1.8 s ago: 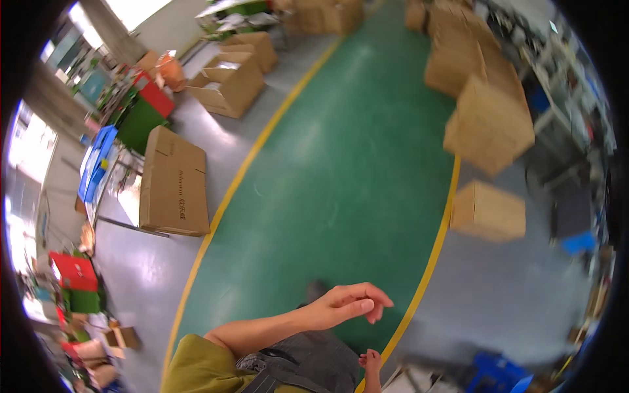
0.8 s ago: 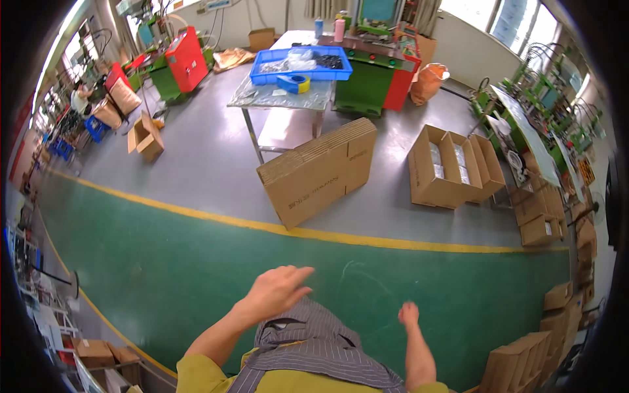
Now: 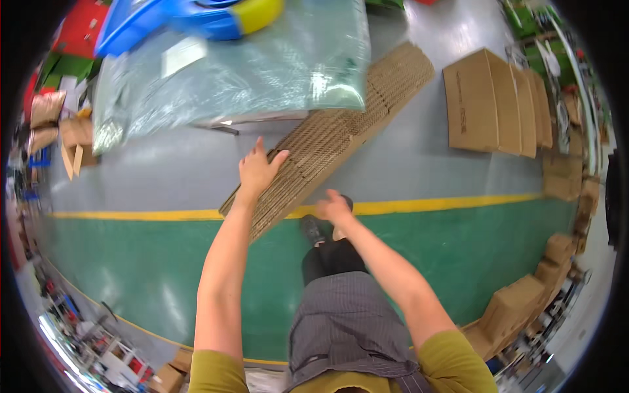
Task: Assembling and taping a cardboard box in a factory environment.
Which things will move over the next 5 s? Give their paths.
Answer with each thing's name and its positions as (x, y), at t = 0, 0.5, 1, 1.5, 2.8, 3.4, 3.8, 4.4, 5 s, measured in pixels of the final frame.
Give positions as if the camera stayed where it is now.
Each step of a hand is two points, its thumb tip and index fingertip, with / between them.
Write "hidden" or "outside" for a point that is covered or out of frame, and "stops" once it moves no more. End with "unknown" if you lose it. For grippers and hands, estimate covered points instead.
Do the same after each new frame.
brown cardboard box: (344, 155) (335, 161) (352, 156) (325, 180) (342, 214) (333, 233) (346, 259) (341, 263) (332, 267)
left hand: (288, 153)/(262, 137) (268, 158)/(256, 157) (276, 173)/(261, 167) (261, 167)/(250, 154) (324, 243)/(319, 228) (332, 256)/(329, 244) (276, 258)/(281, 251) (251, 259)/(247, 256) (245, 293)/(238, 286)
right hand: (320, 201)/(322, 193) (266, 214)/(288, 205) (254, 223)/(278, 210) (247, 225)/(246, 210) (348, 234)/(344, 231) (360, 253)/(356, 249) (391, 279)/(384, 280) (407, 279)/(413, 274) (396, 259)/(398, 245)

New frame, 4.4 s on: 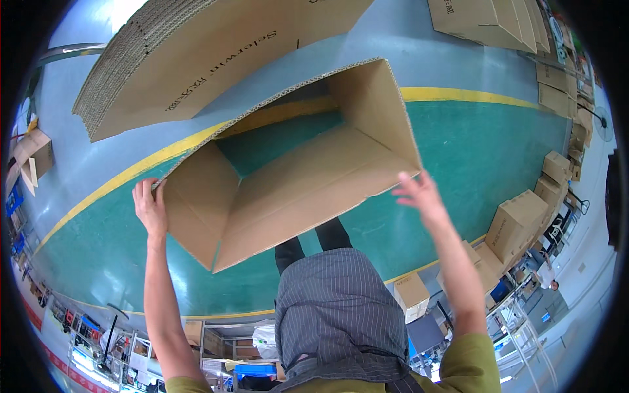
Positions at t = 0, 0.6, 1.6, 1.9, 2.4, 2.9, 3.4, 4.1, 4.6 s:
brown cardboard box: (295, 162) (278, 168) (286, 177) (284, 177) (284, 177) (271, 164) stops
left hand: (159, 184)/(152, 180) (171, 237)/(163, 229) (305, 214)/(302, 192) (332, 222)/(336, 199) (330, 220)/(335, 199) (332, 194)/(317, 188) (311, 149)/(303, 143) (207, 238)/(193, 226) (171, 207)/(185, 197)
right hand: (403, 170)/(411, 165) (377, 137)/(377, 115) (384, 191)/(379, 215) (353, 194)/(351, 219) (361, 217)/(360, 220) (355, 177)/(352, 170) (321, 70)/(331, 51) (330, 123)/(339, 96) (368, 116)/(390, 103)

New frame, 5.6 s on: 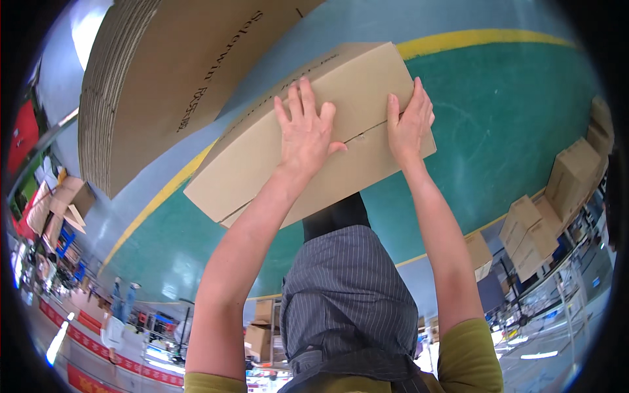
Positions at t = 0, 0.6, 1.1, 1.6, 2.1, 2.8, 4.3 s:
brown cardboard box: (313, 138) (321, 137) (326, 132) (316, 135) (313, 133) (317, 127) (308, 117)
left hand: (340, 147)/(322, 114) (319, 157)/(302, 127) (318, 153)/(301, 124) (316, 152)/(298, 123) (318, 152)/(296, 123) unknown
right hand: (396, 100)/(425, 83) (356, 163)/(369, 165) (359, 137)/(399, 87) (359, 126)/(393, 83) (383, 133)/(419, 120) (387, 129)/(414, 121) unknown

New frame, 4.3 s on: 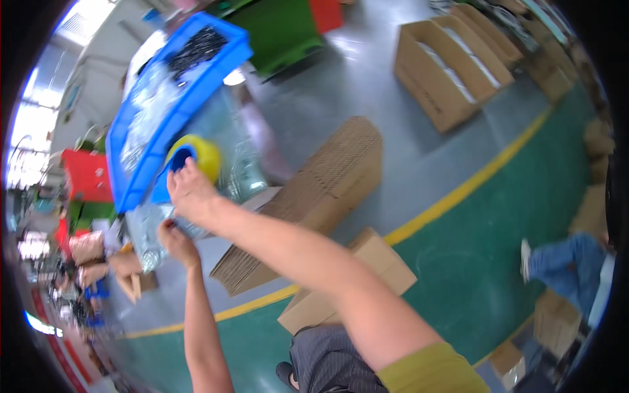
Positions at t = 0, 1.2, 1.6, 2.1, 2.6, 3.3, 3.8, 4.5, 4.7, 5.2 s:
brown cardboard box: (354, 278) (354, 278) (354, 278) (354, 278) (357, 276) (376, 265) (373, 277) stops
blue tape dispenser with yellowish tape roll: (185, 167) (400, 298) (392, 279) (393, 277) (393, 276) (389, 275) (443, 328) (438, 326) (438, 325) (410, 290)
left hand: (175, 226)/(174, 220) (391, 279)/(391, 280) (351, 226)/(350, 226) (361, 231)/(355, 229) (367, 237)/(362, 232) (363, 269)/(350, 248) (365, 276)/(350, 248) (377, 271)/(363, 242) stops
right hand: (178, 191)/(173, 178) (401, 318)/(414, 300) (393, 293)/(406, 280) unknown

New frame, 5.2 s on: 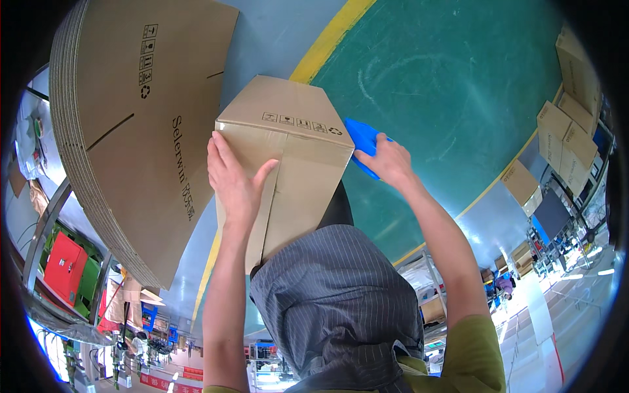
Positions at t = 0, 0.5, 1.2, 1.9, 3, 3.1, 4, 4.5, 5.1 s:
brown cardboard box: (283, 167) (280, 163) (283, 173) (325, 101) (325, 101) (325, 101) (325, 101) (325, 101) (315, 110)
blue tape dispenser with yellowish tape roll: (366, 145) (370, 155) (414, 129) (349, 238) (313, 260) (315, 260) (251, 241) stops
left hand: (271, 159)/(215, 132) (225, 120)/(228, 106) (234, 260)/(241, 259) (241, 239)/(232, 214) (250, 250)/(252, 249) (233, 236)/(234, 236) (215, 172)/(211, 168) (208, 187)/(218, 172) (224, 177)/(221, 161)
right hand: (360, 154)/(384, 143) (367, 154)/(371, 160) (415, 133)/(417, 137) (355, 281)/(372, 239) (327, 298)/(331, 260) (323, 293)/(334, 257) (248, 257)/(269, 237) stops

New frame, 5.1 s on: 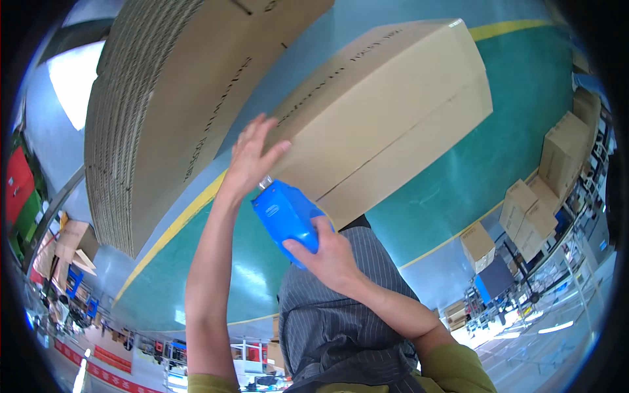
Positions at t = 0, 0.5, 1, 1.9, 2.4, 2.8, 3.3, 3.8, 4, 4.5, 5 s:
brown cardboard box: (369, 123) (374, 120) (365, 129) (326, 154) (330, 149) (331, 138) (347, 130) (386, 123) stops
blue tape dispenser with yellowish tape roll: (290, 218) (292, 220) (300, 222) (370, 263) (355, 220) (335, 220) (372, 219) (408, 247) (407, 238) (461, 216) (459, 213)
left hand: (291, 142)/(278, 127) (326, 185)/(313, 145) (323, 178)/(308, 144) (324, 171)/(306, 130) (324, 173)/(308, 135) (313, 176)/(299, 140) (318, 180)/(306, 152) (400, 232)/(416, 223) (392, 213)/(410, 210) (434, 203)/(439, 207) (444, 203)/(445, 205)
right hand: (289, 243)/(314, 221) (276, 248)/(298, 228) (280, 247)/(298, 231) (372, 275)/(382, 262) (346, 220)/(358, 222) (334, 227)/(331, 224) (372, 229)/(373, 224) (401, 283)/(422, 251) (406, 277)/(426, 241) (466, 255)/(476, 221) (468, 250)/(474, 219)

